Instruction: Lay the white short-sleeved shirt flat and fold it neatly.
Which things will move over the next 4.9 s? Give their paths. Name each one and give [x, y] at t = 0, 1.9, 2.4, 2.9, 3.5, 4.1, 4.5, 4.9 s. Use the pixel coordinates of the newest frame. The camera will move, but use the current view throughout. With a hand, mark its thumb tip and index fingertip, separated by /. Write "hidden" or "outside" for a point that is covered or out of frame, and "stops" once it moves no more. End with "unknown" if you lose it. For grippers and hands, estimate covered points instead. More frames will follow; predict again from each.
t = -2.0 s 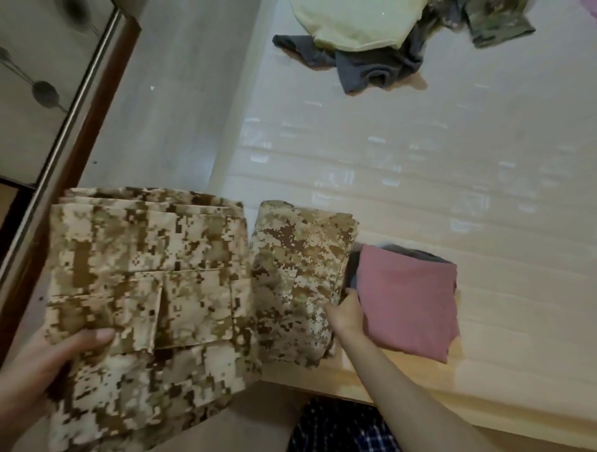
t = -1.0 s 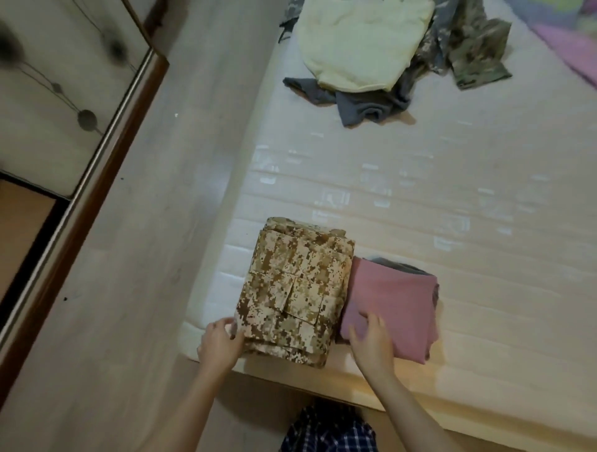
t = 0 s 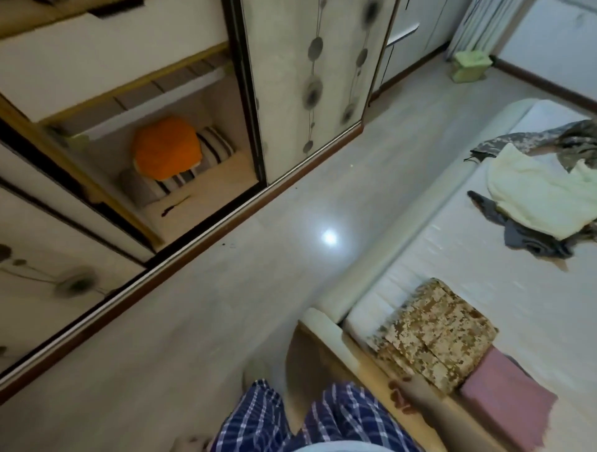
cream white short-sleeved shirt: [543, 193] [543, 193] [543, 193] [538, 192] [579, 164] outside outside outside

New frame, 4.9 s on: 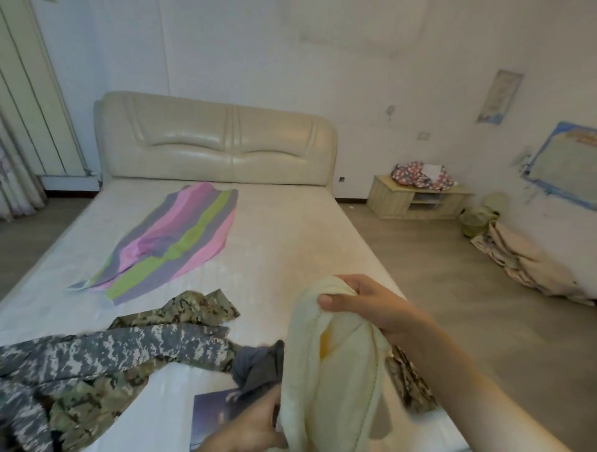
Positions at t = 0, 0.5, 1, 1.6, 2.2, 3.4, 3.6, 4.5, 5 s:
cream white short-sleeved shirt: [334, 373] [318, 356] [271, 352] [272, 281] [252, 319] [266, 298] [268, 295] [231, 400] [234, 407]
right hand: [318, 299]/[313, 301] [351, 307]/[347, 306] [269, 300]/[278, 283] [303, 212]/[305, 223] [287, 227]/[284, 229] unknown

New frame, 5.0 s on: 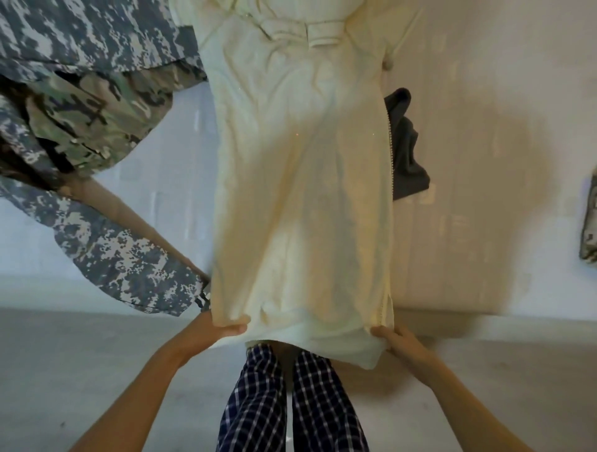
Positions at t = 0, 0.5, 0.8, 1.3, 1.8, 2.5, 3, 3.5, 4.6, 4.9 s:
cream white short-sleeved shirt: [303, 177] [302, 202] [305, 212] [304, 209] [311, 215] [299, 152] [304, 145] [288, 144] [287, 182] [288, 177]
left hand: [251, 327]/[241, 308] [208, 376]/[203, 360] [214, 398]/[217, 380] [261, 362]/[256, 350] [281, 300]/[294, 297] [156, 228]/[188, 236] [223, 259]/[207, 253] [123, 251]/[127, 255] [201, 28]/[158, 23] [193, 34]/[182, 44]
right hand: [367, 330]/[368, 325] [392, 395]/[393, 374] [397, 412]/[394, 403] [375, 435]/[371, 397] [446, 424]/[398, 362] [410, 226]/[400, 232] [364, 274]/[377, 253] [422, 246]/[423, 251] [390, 86]/[409, 98] [381, 91]/[393, 99]

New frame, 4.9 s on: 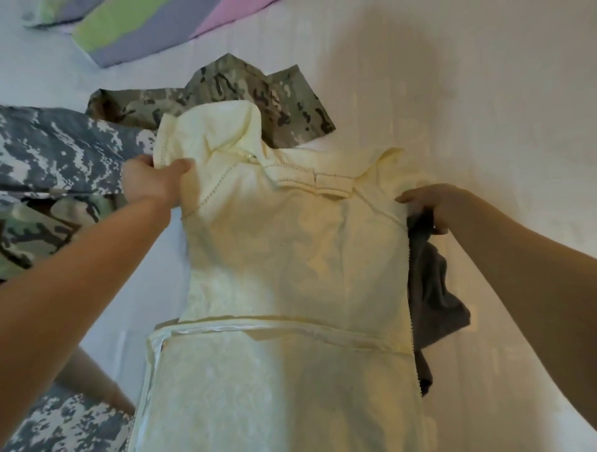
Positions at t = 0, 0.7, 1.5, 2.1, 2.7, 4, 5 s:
cream white short-sleeved shirt: [294, 303] [295, 304] [285, 366] [286, 373] [278, 371] [275, 445] outside
left hand: [187, 158]/[175, 166] [247, 140]/[224, 136] [190, 326]/[214, 322] [220, 336]/[203, 345] [174, 302]/[155, 272] outside outside/[296, 440]
right hand: [395, 200]/[407, 206] [374, 177]/[379, 190] [395, 318]/[387, 306] [368, 338]/[375, 337] [389, 306]/[423, 274] outside outside/[301, 431]

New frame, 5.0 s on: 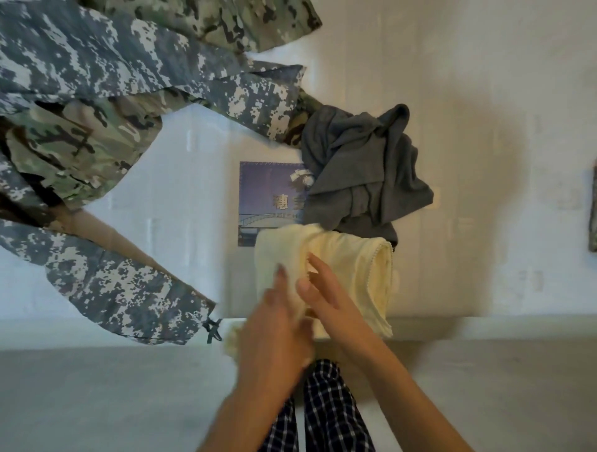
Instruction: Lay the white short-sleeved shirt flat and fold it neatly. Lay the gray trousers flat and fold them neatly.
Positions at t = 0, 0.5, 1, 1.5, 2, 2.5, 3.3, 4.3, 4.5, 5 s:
cream white short-sleeved shirt: [322, 275] [348, 296] [446, 319] outside [571, 225] [578, 233] stops
gray trousers: [362, 171] [362, 171] [362, 171] [362, 171] [362, 171] [362, 171] [382, 154] hidden hidden hidden
left hand: [313, 307]/[292, 263] [322, 279]/[299, 262] [404, 285]/[364, 274] [532, 202]/[507, 199] [499, 207]/[491, 166] [450, 218]/[449, 186] [309, 235]/[295, 208] unknown
right hand: [290, 282]/[294, 255] [364, 270]/[392, 269] [445, 309]/[444, 282] outside/[573, 215] [565, 225]/outside [528, 254]/[549, 237] [440, 151]/[428, 148] unknown

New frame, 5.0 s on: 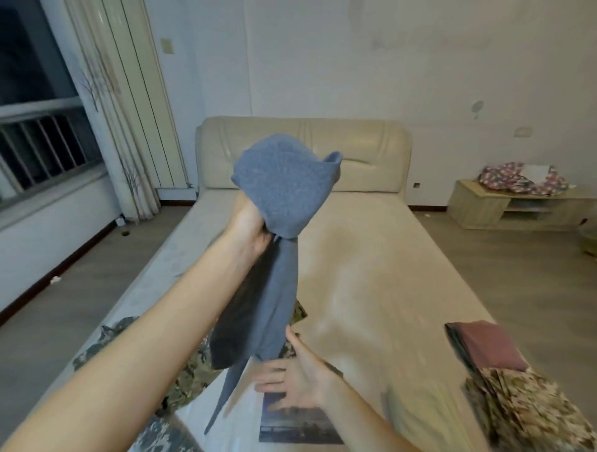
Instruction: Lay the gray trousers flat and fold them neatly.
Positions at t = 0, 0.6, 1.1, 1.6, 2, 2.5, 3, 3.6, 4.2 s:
gray trousers: [272, 247] [321, 321] [320, 302] [327, 309] [326, 310] [314, 305] [329, 300] [357, 227] [324, 435]
left hand: [267, 179]/[274, 182] [255, 340]/[272, 306] [312, 266]/[311, 259] [302, 262]/[287, 248] [290, 235]/[278, 237] [312, 225]/[303, 203] [321, 205]/[321, 202] [336, 194]/[340, 186] outside
right hand: [281, 327]/[258, 371] [293, 272]/[290, 264] [361, 288]/[351, 272] [372, 233]/[380, 245] [366, 229]/[382, 230] [342, 222]/[342, 208] [358, 207]/[354, 204] [384, 210]/[382, 189] outside

